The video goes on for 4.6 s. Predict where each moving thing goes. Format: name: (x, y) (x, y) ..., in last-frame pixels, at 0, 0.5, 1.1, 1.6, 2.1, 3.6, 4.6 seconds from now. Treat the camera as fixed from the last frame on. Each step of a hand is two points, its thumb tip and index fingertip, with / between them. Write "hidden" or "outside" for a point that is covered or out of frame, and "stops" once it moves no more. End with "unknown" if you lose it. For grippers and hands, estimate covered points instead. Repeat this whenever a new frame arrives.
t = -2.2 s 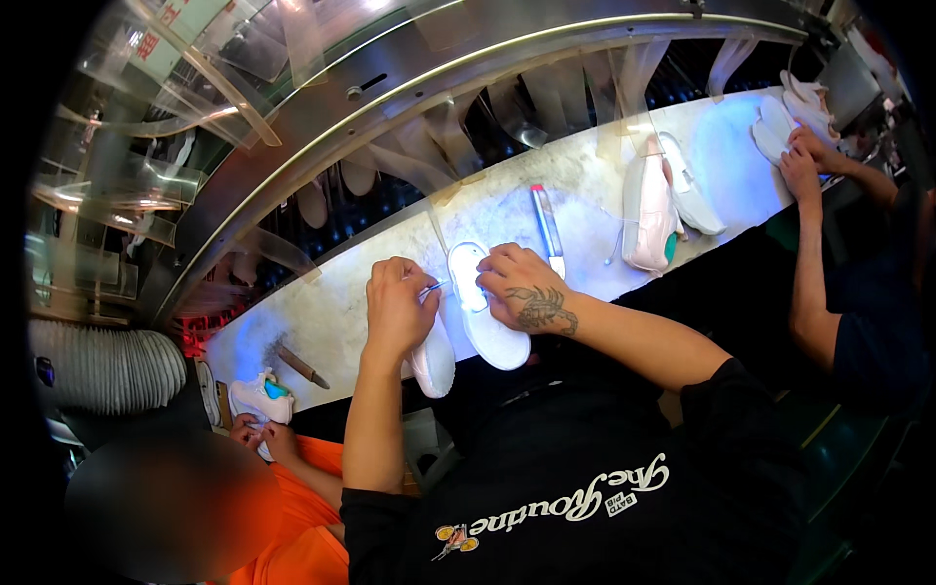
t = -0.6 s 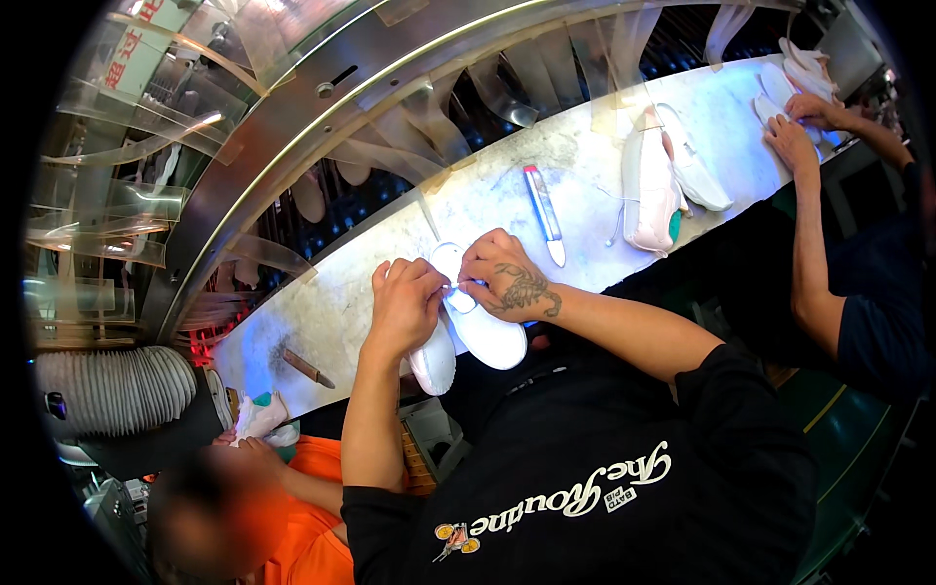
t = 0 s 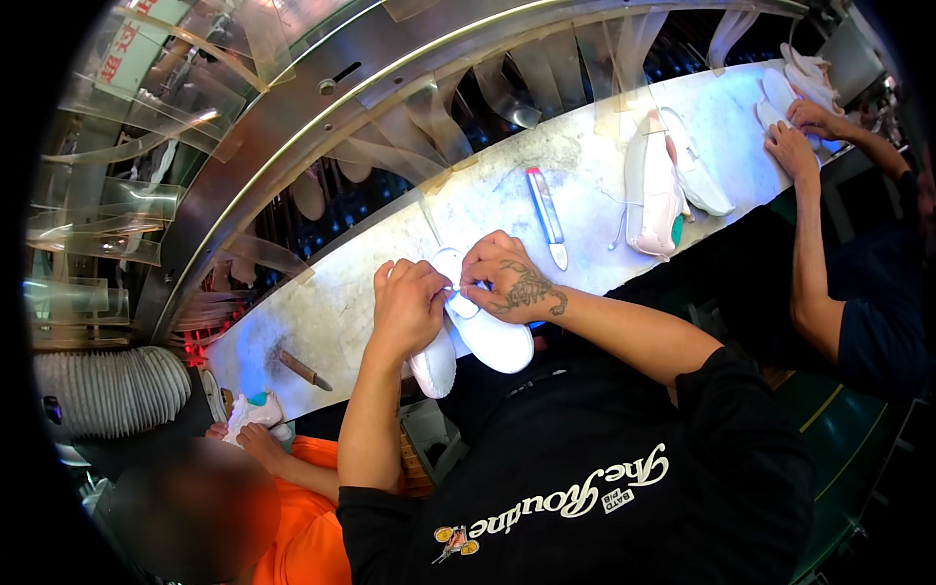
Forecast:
right hand: (469, 296)/(469, 291) (468, 297)/(466, 292) (491, 304)/(475, 282) (471, 299)/(472, 281) (469, 298)/(471, 288) (470, 305)/(470, 293) (473, 289)/(477, 287)

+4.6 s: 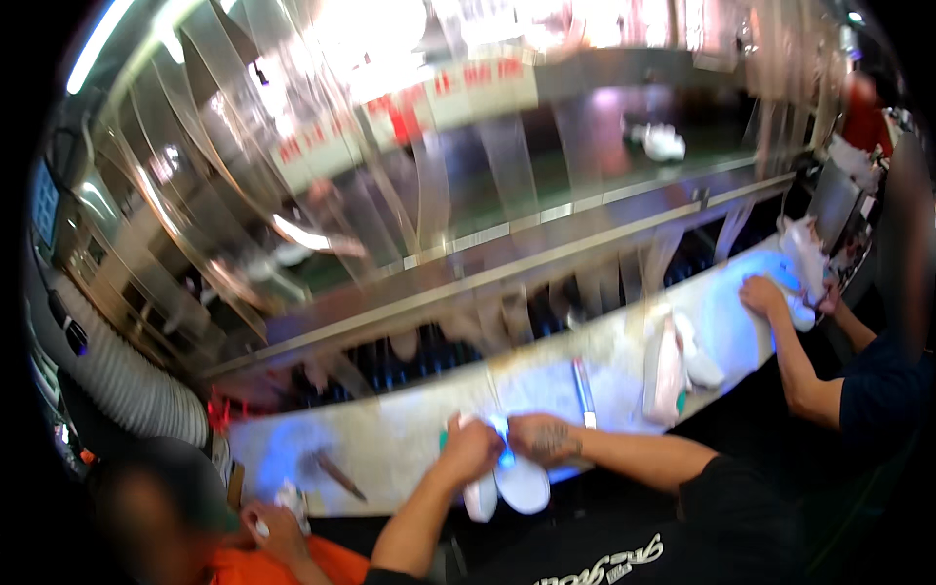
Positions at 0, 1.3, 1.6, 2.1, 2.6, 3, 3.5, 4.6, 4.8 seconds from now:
white shoe sole: (518, 474) (517, 490) (523, 517) (530, 520) (565, 521) (561, 520) (559, 518) (561, 504) (564, 499)
pink shoe upper on a green last: (478, 490) (490, 471) (497, 466) (520, 458) (546, 467) stops
left hand: (493, 452)/(496, 454) (485, 498)/(469, 484) (475, 497)/(466, 468) (510, 490)/(506, 465) (559, 528)/(540, 518) (555, 523)/(537, 517) (548, 519)/(532, 514) (555, 510)/(531, 496) (557, 502)/(527, 492)
right hand: (514, 446)/(517, 445) (521, 501)/(516, 481) (533, 503)/(516, 492) (545, 513)/(542, 502) (573, 516)/(573, 502) (562, 515)/(571, 504) (556, 515)/(567, 504) (564, 508)/(556, 472) (568, 505)/(560, 473)

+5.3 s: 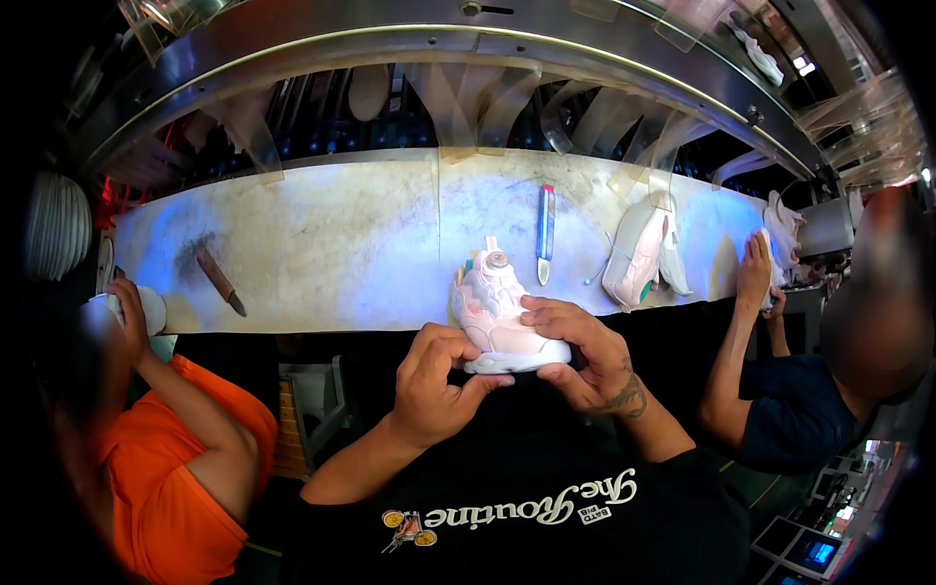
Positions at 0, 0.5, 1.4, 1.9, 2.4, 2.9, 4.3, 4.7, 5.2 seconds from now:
white shoe sole: (515, 361) (522, 364) (524, 347) (525, 346) (539, 355) (540, 359) (440, 388) (422, 382) (404, 367)
pink shoe upper on a green last: (497, 313) (503, 314) (499, 302) (501, 298) (526, 312) (536, 315) (450, 325) (433, 317) (418, 309)
left hand: (510, 378)/(472, 358) (500, 371)/(473, 353) (514, 354)/(484, 341) (502, 348)/(483, 334) (536, 355)/(534, 277) (544, 349)/(540, 282) (446, 407)/(423, 341) (444, 409)/(408, 334) (421, 376)/(386, 327)
right hand: (536, 371)/(536, 328) (530, 383)/(532, 334) (523, 361)/(523, 321) (529, 362)/(528, 324) (548, 365)/(548, 308) (557, 361)/(561, 291) (449, 397)/(466, 352) (434, 386)/(447, 363) (423, 368)/(438, 336)

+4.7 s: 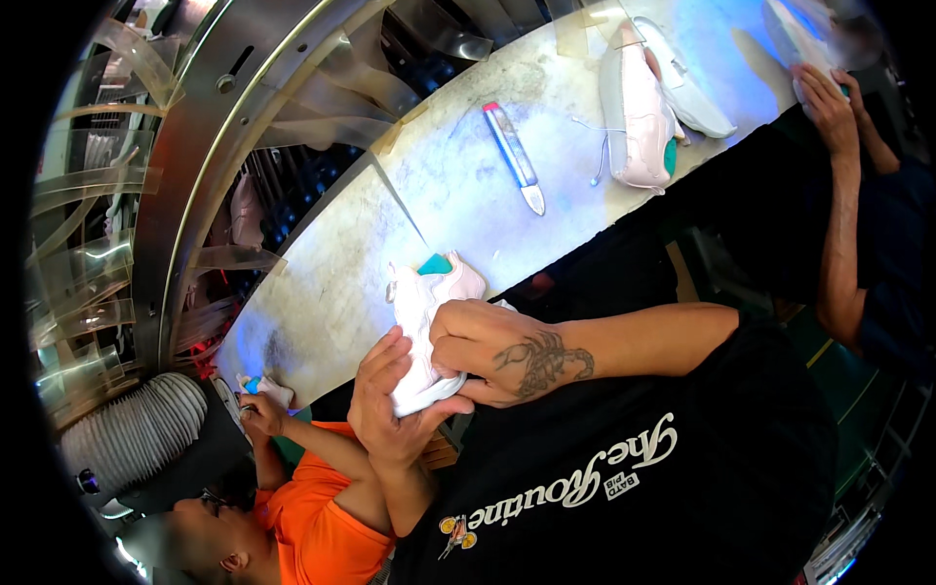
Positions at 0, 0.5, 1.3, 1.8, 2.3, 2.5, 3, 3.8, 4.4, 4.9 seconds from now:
white shoe sole: (439, 393) (424, 382) (406, 350) (397, 344) (422, 348) (432, 370) (442, 314) (454, 317) (440, 339) (449, 336)
pink shoe upper on a green last: (424, 329) (415, 323) (394, 312) (386, 311) (404, 300) (420, 299) (416, 240) (405, 250) (392, 285) (402, 288)
left hand: (477, 403)/(406, 359) (447, 380)/(391, 358) (414, 352)/(356, 335) (400, 333)/(350, 329) (361, 327)/(352, 318) (368, 302)/(392, 276) (447, 343)/(407, 303) (456, 353)/(429, 307) (427, 354)/(420, 315) (436, 350)/(430, 319)
right hand: (457, 388)/(450, 369) (448, 370)/(443, 339) (428, 344)/(422, 315) (413, 331)/(413, 295) (434, 309)/(426, 254) (396, 325)/(386, 297) (376, 222)/(382, 215) (357, 236)/(363, 228) (346, 287)/(353, 268) (355, 290)/(360, 267)

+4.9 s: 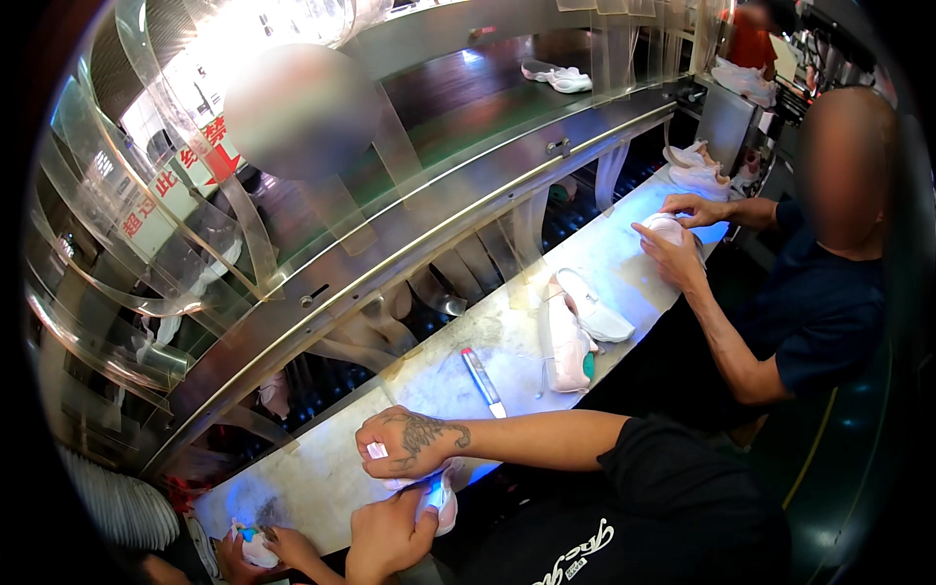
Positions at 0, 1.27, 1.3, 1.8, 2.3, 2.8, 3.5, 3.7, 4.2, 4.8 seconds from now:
white shoe sole: (439, 506) (430, 495) (430, 497) (442, 521) (456, 528) (458, 526) (450, 516) (422, 526) (426, 542) (421, 539)
pink shoe upper on a green last: (404, 471) (405, 459) (405, 460) (420, 484) (435, 492) (442, 487) (431, 477) (400, 493) (403, 502) (397, 504)
left hand: (429, 513)/(424, 495) (453, 502)/(407, 487) (453, 504)/(406, 489) (472, 527)/(417, 516) (483, 531)/(428, 523) (493, 530)/(422, 509) (480, 526)/(408, 497) (443, 540)/(377, 499) (458, 554)/(384, 502) (439, 551)/(378, 506)
right hand: (370, 466)/(372, 454) (445, 499)/(438, 473) (444, 501)/(439, 476) (457, 513)/(438, 493) (471, 517)/(460, 501) (475, 524)/(416, 449) (464, 511)/(421, 446) (450, 532)/(412, 493) (443, 535)/(423, 519) (438, 530)/(410, 504)

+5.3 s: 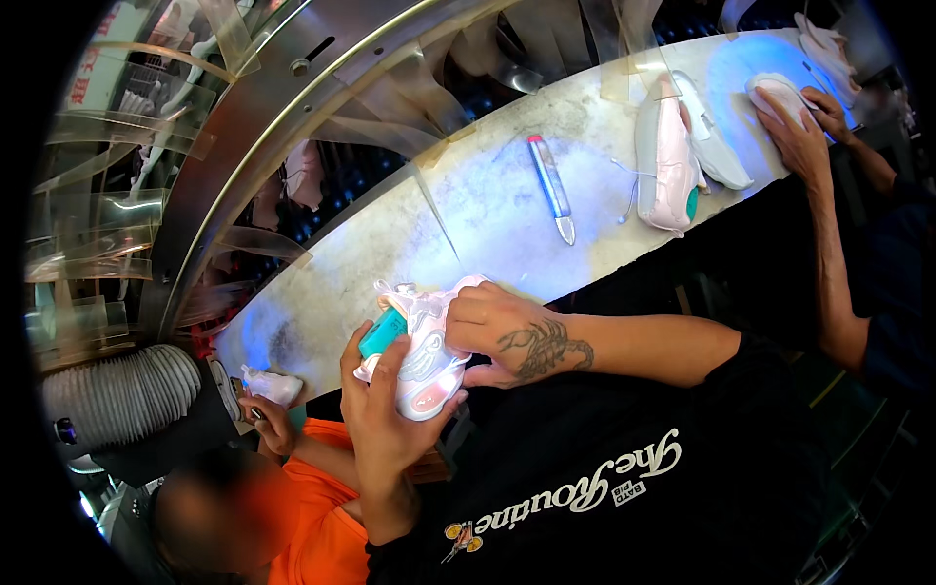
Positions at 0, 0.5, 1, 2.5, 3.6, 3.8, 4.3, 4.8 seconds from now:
left hand: (456, 394)/(406, 340) (455, 394)/(407, 347) (452, 395)/(409, 341) (441, 398)/(397, 342) (442, 395)/(391, 337) (439, 396)/(384, 333) (439, 390)/(389, 347) (434, 394)/(390, 350)
right hand: (468, 381)/(461, 352) (475, 370)/(455, 348) (470, 362)/(468, 347) (460, 364)/(457, 347) (469, 371)/(443, 344) (458, 375)/(447, 351) (454, 372)/(444, 344) (456, 380)/(436, 296)

